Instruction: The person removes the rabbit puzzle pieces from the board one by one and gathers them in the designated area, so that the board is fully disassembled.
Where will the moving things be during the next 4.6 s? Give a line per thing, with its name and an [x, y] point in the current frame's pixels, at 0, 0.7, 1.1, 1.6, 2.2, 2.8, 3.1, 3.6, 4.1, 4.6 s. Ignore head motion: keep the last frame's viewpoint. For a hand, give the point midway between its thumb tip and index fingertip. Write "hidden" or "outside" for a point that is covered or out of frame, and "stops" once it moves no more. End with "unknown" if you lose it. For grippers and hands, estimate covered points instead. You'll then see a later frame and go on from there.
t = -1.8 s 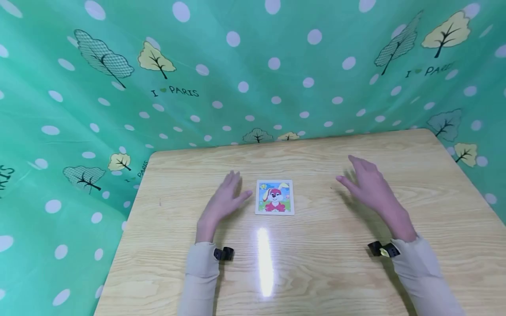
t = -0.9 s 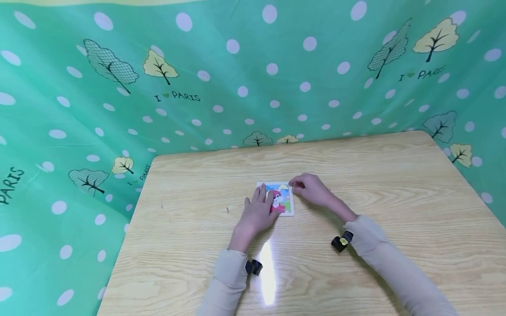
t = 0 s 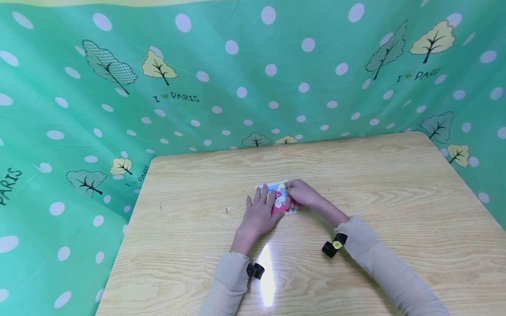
blue puzzle piece with cream rabbit ear: [285, 188] [286, 188] [285, 189] [285, 190] [286, 192] [285, 195] [295, 182] [331, 190] [335, 187] [335, 187]
right hand: [283, 188] [286, 184] [283, 184] [285, 185] [286, 193] [282, 191] [296, 180] [333, 187] [290, 193] [284, 200]

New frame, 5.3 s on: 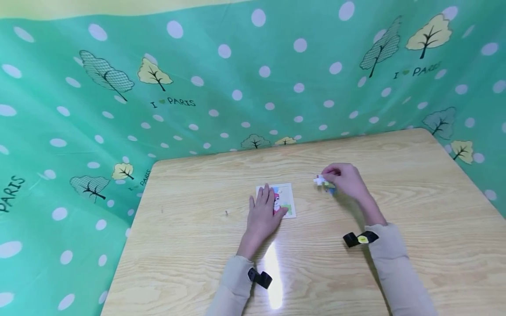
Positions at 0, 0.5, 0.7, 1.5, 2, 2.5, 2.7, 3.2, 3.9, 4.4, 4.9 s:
pale blue and green puzzle piece: [320, 181] [339, 191] [335, 197] [340, 193] stops
blue puzzle piece with red tab: [276, 190] [276, 190] [276, 190] [276, 190] [276, 190] [276, 190] [276, 190] [276, 190] [266, 190] [265, 187] [286, 177]
left hand: [277, 199] [277, 199] [277, 200] [276, 200] [265, 202] [267, 201] [266, 201] [263, 199] [262, 193] unknown
right hand: [321, 176] [340, 186] [337, 194] [348, 194] [329, 182] [284, 200] [281, 202] [277, 193] [271, 191] [270, 187] [291, 177]

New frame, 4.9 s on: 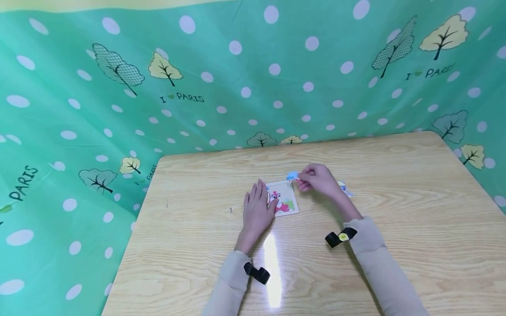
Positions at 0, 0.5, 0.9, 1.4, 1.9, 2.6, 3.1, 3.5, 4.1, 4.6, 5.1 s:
white square puzzle board: [278, 198] [278, 200] [275, 200] [271, 200] [271, 202] [267, 205] [258, 204] stops
blue puzzle piece with red tab: [293, 176] [320, 174] [337, 174] [323, 179] stops
blue puzzle piece with yellow sun: hidden hidden hidden [263, 189] [263, 189] [263, 189] [269, 194] [268, 195] [269, 194] [269, 195] [278, 184]
left hand: [267, 192] [268, 192] [267, 194] [270, 204] [269, 209] [259, 206] [258, 198] stops
right hand: [297, 176] [326, 172] [341, 173] [332, 173] [283, 184] [268, 192] [268, 195] [269, 192] [267, 191] [268, 195] [278, 182]

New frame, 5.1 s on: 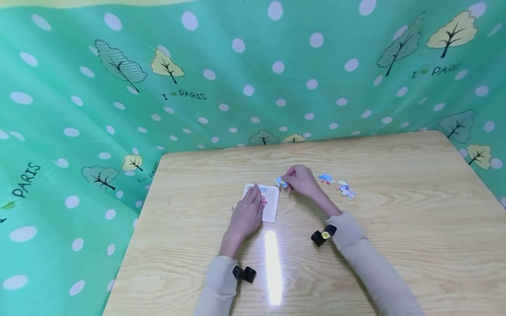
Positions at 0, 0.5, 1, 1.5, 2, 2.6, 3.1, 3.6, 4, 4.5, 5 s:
white square puzzle board: [260, 203] [262, 203] [267, 187] [276, 195] [285, 209] stops
blue puzzle piece with yellow sun: [281, 183] [316, 186] stops
rabbit face puzzle piece: [263, 201] [263, 201] [263, 201] [263, 201] [263, 201] [288, 202] [289, 203] [286, 205] [287, 206] [285, 206] [302, 191]
left hand: [259, 198] [256, 198] [253, 201] [266, 200] [269, 201] [276, 216] [280, 222] [286, 228] [290, 233] stops
right hand: [280, 181] [317, 181] [301, 178] [283, 187] [281, 201] [280, 201] [281, 203] [281, 202] [282, 201] [281, 202] [301, 187]

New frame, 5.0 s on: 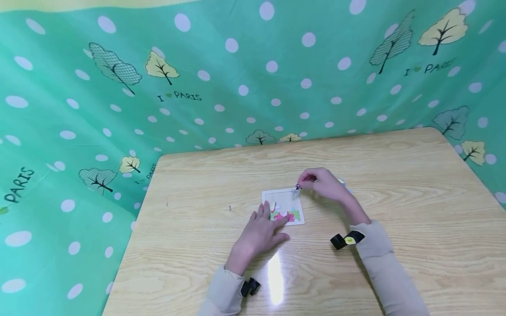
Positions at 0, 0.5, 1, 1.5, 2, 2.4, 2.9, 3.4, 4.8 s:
white square puzzle board: [283, 207] [279, 201] [278, 200] [277, 200] [277, 201] [277, 201] [278, 200] [272, 201] [273, 202]
rabbit face puzzle piece: [297, 190] [319, 195] stops
puzzle piece with drooping ear and white back: [272, 206] [272, 206] [272, 206] [272, 206] [265, 201] [264, 200] [272, 176] [302, 180] [300, 179]
green and pink corner puzzle piece: [273, 217] [273, 217] [273, 217] [273, 217] [273, 217] [273, 217] [273, 217] [273, 217] [252, 211]
right hand: [297, 186] [317, 179] [302, 181] [269, 194] [266, 199] [266, 197] [277, 174] [301, 179] [260, 206]

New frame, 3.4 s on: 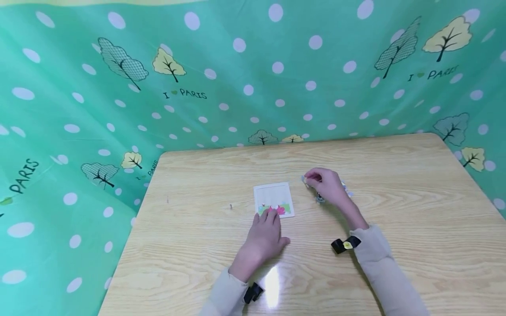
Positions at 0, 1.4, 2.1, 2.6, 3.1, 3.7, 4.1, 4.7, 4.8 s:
green and pink corner puzzle piece: [263, 209] [264, 210] [263, 212] [260, 213] [269, 210] [261, 179] [299, 187] hidden hidden
left hand: [282, 227] [294, 233] [294, 233] [295, 233] [295, 232] [294, 232] [286, 223] [276, 222] [276, 223]
right hand: [304, 180] [262, 206] [260, 208] [257, 211] [262, 208] [261, 177] [296, 177] [282, 209] [282, 209]

